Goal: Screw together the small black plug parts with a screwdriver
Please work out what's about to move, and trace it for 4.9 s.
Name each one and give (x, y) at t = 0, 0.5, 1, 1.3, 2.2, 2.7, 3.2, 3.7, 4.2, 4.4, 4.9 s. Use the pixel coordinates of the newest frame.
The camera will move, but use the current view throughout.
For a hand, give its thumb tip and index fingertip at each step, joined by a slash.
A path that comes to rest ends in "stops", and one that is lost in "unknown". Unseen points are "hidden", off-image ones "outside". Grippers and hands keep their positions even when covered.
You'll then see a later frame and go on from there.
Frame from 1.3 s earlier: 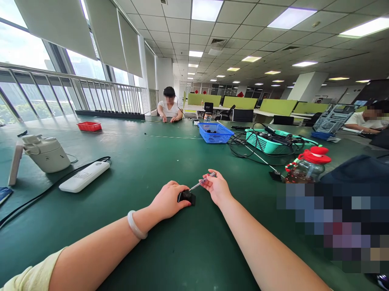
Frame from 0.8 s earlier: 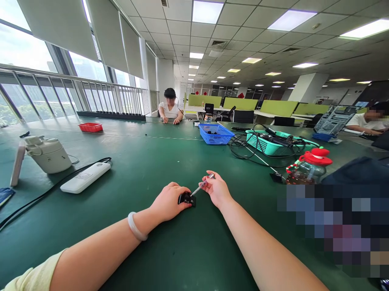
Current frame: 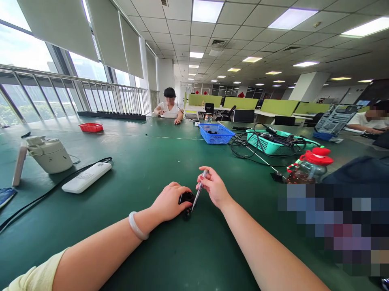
clear-handled screwdriver: (199, 189) (202, 180) (195, 181) (201, 180) (199, 179) (198, 181) (196, 179) (212, 175) (212, 175) (210, 176) (208, 178)
black plug housing: (187, 198) (188, 198) (187, 198) (188, 197) (187, 195) (187, 195) (188, 192) (187, 195) (187, 201) (184, 199) (93, 202)
left hand: (200, 202)/(201, 192) (198, 201)/(201, 189) (194, 200)/(200, 190) (195, 200)/(200, 188) (196, 198)/(199, 187) (196, 199)/(199, 188) (193, 192)/(201, 183) (185, 189)/(188, 186) (200, 205)/(204, 198) (194, 200)/(199, 197) (105, 203)/(112, 196)
right hand: (208, 175)/(211, 168) (209, 175)/(210, 165) (201, 181)/(196, 171) (209, 174)/(209, 164) (202, 175)/(206, 168) (207, 178)/(203, 170) (207, 176)/(204, 167) (226, 169)/(230, 161) (227, 170)/(229, 161) (225, 170)/(227, 162) (223, 170)/(225, 162)

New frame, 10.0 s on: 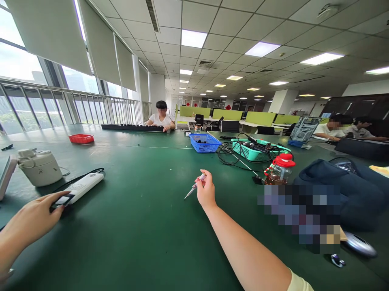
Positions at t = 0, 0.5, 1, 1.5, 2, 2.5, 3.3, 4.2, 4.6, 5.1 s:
clear-handled screwdriver: (195, 186) (195, 186) (194, 186) (194, 186) (194, 186) (194, 186) (200, 193) (201, 192) (200, 191) (208, 181)
black plug housing: hidden (63, 204) (61, 206) (62, 207) (61, 210) (64, 208) (185, 207) (180, 207) stops
right hand: (207, 177)/(208, 170) (207, 177)/(208, 170) (207, 177)/(208, 170) (207, 177)/(208, 170) (207, 177)/(208, 170) (206, 177)/(207, 170) (211, 179)/(213, 181) (211, 181)/(214, 183) (207, 182)/(209, 183) (210, 192)/(204, 192)

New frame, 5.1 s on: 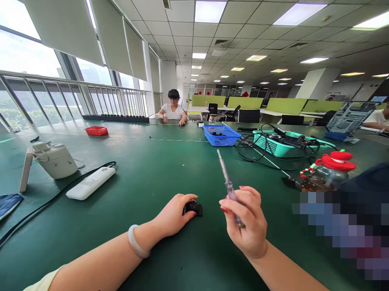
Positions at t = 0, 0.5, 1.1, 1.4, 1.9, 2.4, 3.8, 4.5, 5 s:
clear-handled screwdriver: (230, 188) (209, 203) (207, 212) (211, 205) (214, 199) (216, 196) stops
right hand: (232, 201)/(225, 203) (217, 207)/(210, 208) (214, 212)/(208, 214) (218, 205)/(214, 203) (225, 196)/(222, 199) (227, 187)/(224, 193) (229, 180)/(232, 194) (231, 181)/(230, 184) (231, 181)/(230, 183)

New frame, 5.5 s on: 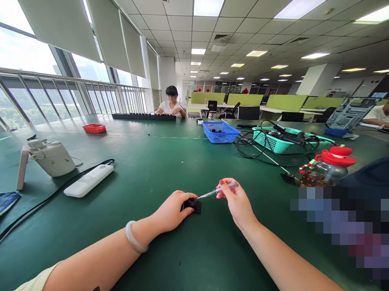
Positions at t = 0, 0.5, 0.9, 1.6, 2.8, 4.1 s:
clear-handled screwdriver: (216, 192) (216, 191) (215, 188) (215, 188) (208, 196) (215, 190)
right hand: (229, 177)/(229, 182) (228, 178)/(228, 186) (231, 178)/(225, 181) (231, 179)/(225, 181) (220, 197)/(216, 189) (231, 177)/(234, 179)

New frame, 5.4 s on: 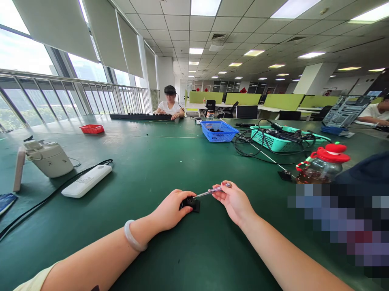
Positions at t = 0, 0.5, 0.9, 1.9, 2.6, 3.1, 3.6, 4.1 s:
small black plug insert: (190, 201) (190, 201) (192, 202) (203, 223) stops
right hand: (228, 181)/(232, 182) (227, 181)/(232, 182) (227, 180)/(232, 182) (227, 177)/(231, 181) (219, 190)/(219, 184) (222, 191)/(216, 180) (220, 193)/(214, 179) (217, 190)/(214, 177)

